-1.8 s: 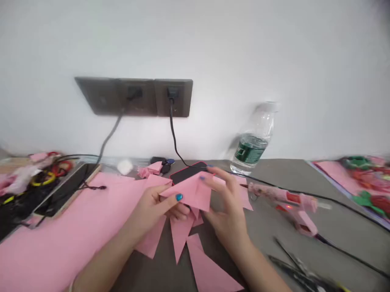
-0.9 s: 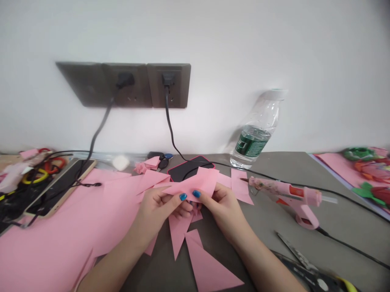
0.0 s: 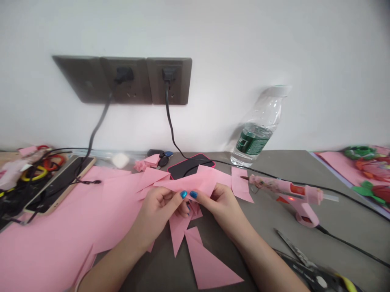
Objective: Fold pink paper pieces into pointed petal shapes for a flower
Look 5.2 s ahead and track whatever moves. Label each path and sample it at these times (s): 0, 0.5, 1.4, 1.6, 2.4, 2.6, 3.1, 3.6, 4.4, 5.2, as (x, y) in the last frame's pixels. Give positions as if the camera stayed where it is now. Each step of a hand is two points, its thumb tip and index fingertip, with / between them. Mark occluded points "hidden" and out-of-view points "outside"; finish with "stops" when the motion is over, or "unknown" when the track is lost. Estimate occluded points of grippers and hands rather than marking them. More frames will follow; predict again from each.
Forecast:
folded pink paper piece: (195, 185) (194, 189) (193, 192) (193, 192) (193, 194) (193, 194) (192, 193) (194, 191) (192, 195) (190, 197)
left hand: (186, 190)/(188, 207) (184, 192)/(179, 209) (190, 201)/(172, 218) (185, 197)/(168, 218) (180, 190)/(166, 215) (171, 185)/(163, 209) (167, 181)/(162, 209) (171, 182)/(163, 203) (173, 187)/(165, 208) (167, 177)/(159, 199)
right hand: (190, 190)/(189, 205) (188, 194)/(182, 198) (186, 199)/(181, 202) (186, 198)/(180, 201) (186, 198)/(180, 199) (187, 197)/(178, 194) (188, 195)/(178, 192) (189, 195)/(181, 192) (186, 200)/(181, 200) (189, 196)/(183, 190)

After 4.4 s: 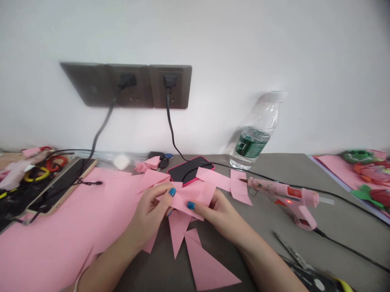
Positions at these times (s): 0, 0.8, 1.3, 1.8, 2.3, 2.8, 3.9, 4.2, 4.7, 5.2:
folded pink paper piece: (191, 197) (190, 198) (195, 247) (173, 211) (194, 253) (183, 222) (205, 178) (214, 185) (219, 186) (219, 190)
left hand: (173, 188)/(165, 209) (167, 179)/(159, 200) (181, 199)/(168, 217) (157, 177)/(146, 196) (180, 200)/(165, 217) (167, 182)/(152, 200) (183, 198)/(182, 194) (187, 200)/(186, 202) stops
right hand: (186, 201)/(181, 202) (189, 197)/(182, 192) (218, 191)/(180, 219) (204, 190)/(190, 228) (201, 192)/(181, 223) (204, 193)/(194, 221) (200, 189)/(195, 195) (192, 193)/(189, 204) (192, 192)/(191, 206) (188, 195)/(192, 205)

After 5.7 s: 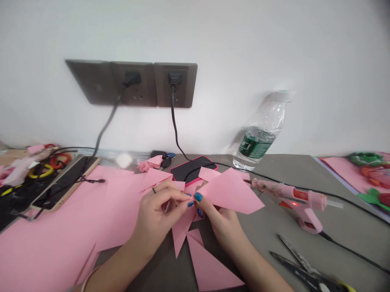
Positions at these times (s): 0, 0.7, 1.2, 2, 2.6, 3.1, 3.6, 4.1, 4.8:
folded pink paper piece: (229, 192) (222, 188) (198, 210) (193, 207) (193, 212) (192, 212) (192, 214) (185, 198) (198, 179)
left hand: (187, 199)/(191, 203) (188, 195)/(187, 199) (180, 188)/(179, 190) (180, 183)/(180, 189) (173, 184)/(167, 201) (163, 179)/(156, 196) (169, 184)/(162, 201) (176, 194)/(181, 201) (172, 186)/(177, 182)
right hand: (194, 192)/(201, 208) (196, 193)/(195, 203) (195, 193)/(194, 192) (192, 191)/(192, 199) (191, 194)/(192, 205) (190, 193)/(197, 208) (189, 194)/(198, 209) (212, 178)/(202, 178) (201, 184)/(206, 205)

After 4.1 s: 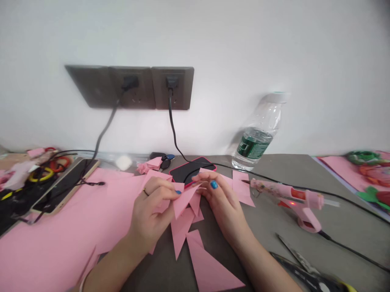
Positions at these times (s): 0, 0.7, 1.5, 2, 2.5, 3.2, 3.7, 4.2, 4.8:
folded pink paper piece: (185, 200) (197, 180) (198, 180) (192, 198) (190, 198) (199, 205) (197, 208) (192, 211) (194, 211)
left hand: (176, 195)/(180, 202) (172, 188)/(177, 184) (190, 202)/(182, 222) (181, 194)/(173, 218) (175, 187)/(171, 214) (181, 202)/(188, 204) (188, 202)/(185, 217) (184, 201)/(181, 216) (181, 206)/(175, 220)
right hand: (211, 179)/(200, 179) (200, 186)/(205, 206) (198, 187)/(202, 210) (196, 195)/(189, 212) (196, 192)/(194, 202) (209, 190)/(206, 195) (203, 194)/(195, 193) (191, 197)/(192, 206) (198, 189)/(199, 200)

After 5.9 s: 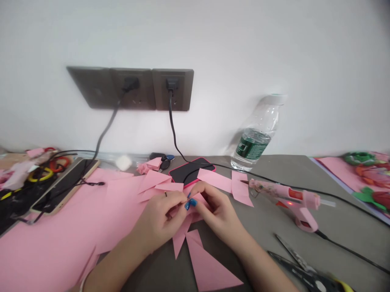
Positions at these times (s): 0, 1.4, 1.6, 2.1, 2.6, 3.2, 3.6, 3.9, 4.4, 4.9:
folded pink paper piece: (194, 208) (182, 189) (189, 198) (183, 207) (186, 209) (192, 206) (193, 206) (197, 201) (202, 195) (191, 200)
left hand: (186, 203)/(185, 215) (164, 191)/(171, 198) (174, 195)/(180, 203) (185, 202)/(186, 207) (184, 203)/(184, 209) (180, 200)/(181, 204) (181, 201)/(180, 206) (176, 198)/(176, 204) (171, 191)/(176, 189) (180, 197)/(185, 195)
right hand: (191, 196)/(190, 202) (214, 182)/(216, 190) (198, 194)/(194, 192) (194, 203)/(188, 213) (194, 202)/(189, 215) (199, 198)/(195, 214) (204, 196)/(197, 212) (212, 190)/(204, 207) (213, 181)/(211, 201) (188, 210)/(188, 196)

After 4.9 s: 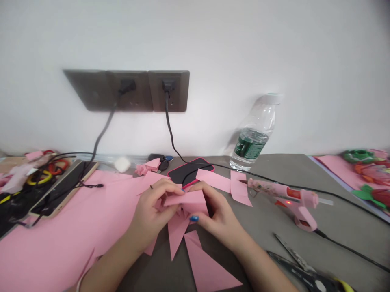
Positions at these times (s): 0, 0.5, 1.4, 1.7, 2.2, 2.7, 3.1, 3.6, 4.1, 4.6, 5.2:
folded pink paper piece: (189, 200) (186, 190) (190, 194) (192, 201) (196, 206) (198, 208) (200, 209) (205, 214) (206, 216) (207, 222) (195, 217)
left hand: (179, 198)/(184, 195) (166, 186)/(170, 167) (182, 195)/(182, 195) (179, 192)/(180, 198) (180, 196)/(183, 198) (183, 199)/(184, 200) (186, 201)/(183, 205) (185, 205)/(181, 207) (185, 205)/(181, 209) (183, 215)/(180, 217) (187, 201)/(183, 217)
right hand: (186, 211)/(186, 197) (195, 189)/(197, 203) (197, 187)/(194, 198) (195, 190)/(194, 199) (193, 194)/(192, 200) (191, 197)/(191, 199) (194, 197)/(193, 200) (197, 201)/(195, 201) (200, 202)/(196, 204) (239, 186)/(203, 212) (201, 206)/(196, 224)

